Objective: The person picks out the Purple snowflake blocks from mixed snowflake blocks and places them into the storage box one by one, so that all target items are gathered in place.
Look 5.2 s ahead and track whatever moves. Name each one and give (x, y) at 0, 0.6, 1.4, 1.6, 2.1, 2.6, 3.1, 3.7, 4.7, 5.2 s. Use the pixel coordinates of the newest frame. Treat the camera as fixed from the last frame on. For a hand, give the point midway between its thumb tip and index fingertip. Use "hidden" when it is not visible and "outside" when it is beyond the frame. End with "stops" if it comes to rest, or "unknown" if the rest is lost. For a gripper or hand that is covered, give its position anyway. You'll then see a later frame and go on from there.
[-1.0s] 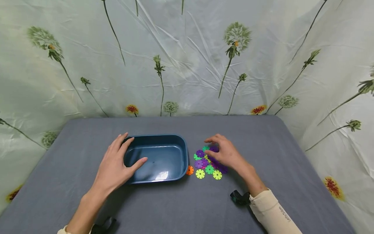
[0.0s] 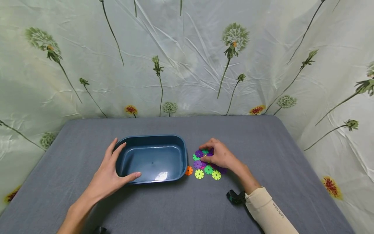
purple snowflake block: (199, 153) (198, 154) (197, 155) (197, 155) (197, 149) (195, 143) (192, 140) (186, 139) (174, 141) (168, 142)
left hand: (130, 158) (125, 162) stops
right hand: (198, 156) (198, 156) (195, 157) (195, 156) (196, 149) (194, 143) (191, 140) (185, 138) (173, 141) (166, 142)

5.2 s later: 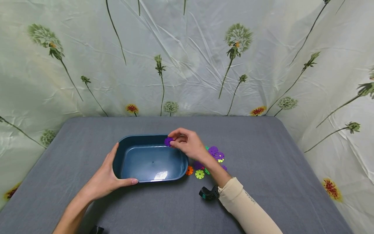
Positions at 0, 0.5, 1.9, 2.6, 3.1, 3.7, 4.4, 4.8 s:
purple snowflake block: (169, 142) (163, 144) (152, 149) (144, 151) (141, 151) (136, 154) stops
right hand: (168, 141) (161, 144) (149, 147) (142, 151) (139, 151) (135, 154) stops

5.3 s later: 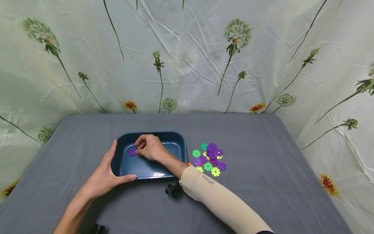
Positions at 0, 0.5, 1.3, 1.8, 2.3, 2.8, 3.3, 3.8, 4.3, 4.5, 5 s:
right hand: (132, 150) (133, 150) (141, 144) (148, 140) (161, 138) (174, 137) (184, 135) (191, 138) (192, 144) (192, 147) (194, 156)

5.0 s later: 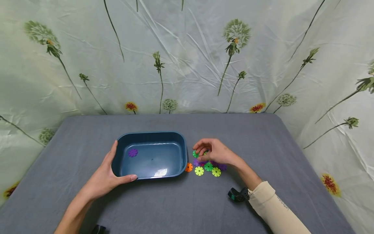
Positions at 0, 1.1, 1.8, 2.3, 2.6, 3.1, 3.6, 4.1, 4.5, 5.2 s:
purple snowflake block: (198, 162) (198, 162) (197, 163) (195, 155) (195, 150) (191, 141) (182, 137) (173, 138) (169, 139) (161, 140)
right hand: (194, 156) (195, 164) (195, 166) (194, 157) (192, 152) (188, 142) (179, 139) (171, 140) (166, 141) (158, 143)

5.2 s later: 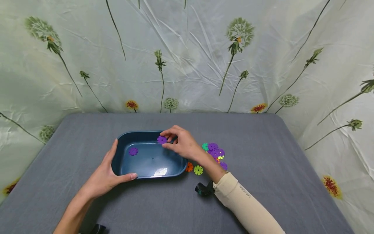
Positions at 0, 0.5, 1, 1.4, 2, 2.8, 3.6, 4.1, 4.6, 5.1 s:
purple snowflake block: (162, 140) (157, 141) (153, 142) (150, 144) (146, 147) (144, 151) stops
right hand: (159, 142) (154, 143) (150, 144) (146, 146) (142, 149) (140, 151) (144, 149) (149, 143) (155, 141) (162, 138)

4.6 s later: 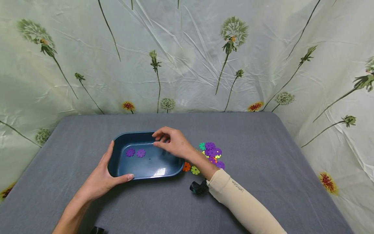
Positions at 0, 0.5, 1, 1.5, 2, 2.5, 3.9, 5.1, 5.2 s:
purple snowflake block: (210, 146) (210, 146) (210, 146) hidden hidden hidden (209, 146) (204, 142) (203, 140)
right hand: (151, 142) (158, 139) (167, 136) (176, 135) (187, 137) (196, 139) (206, 145) (203, 141) (202, 141)

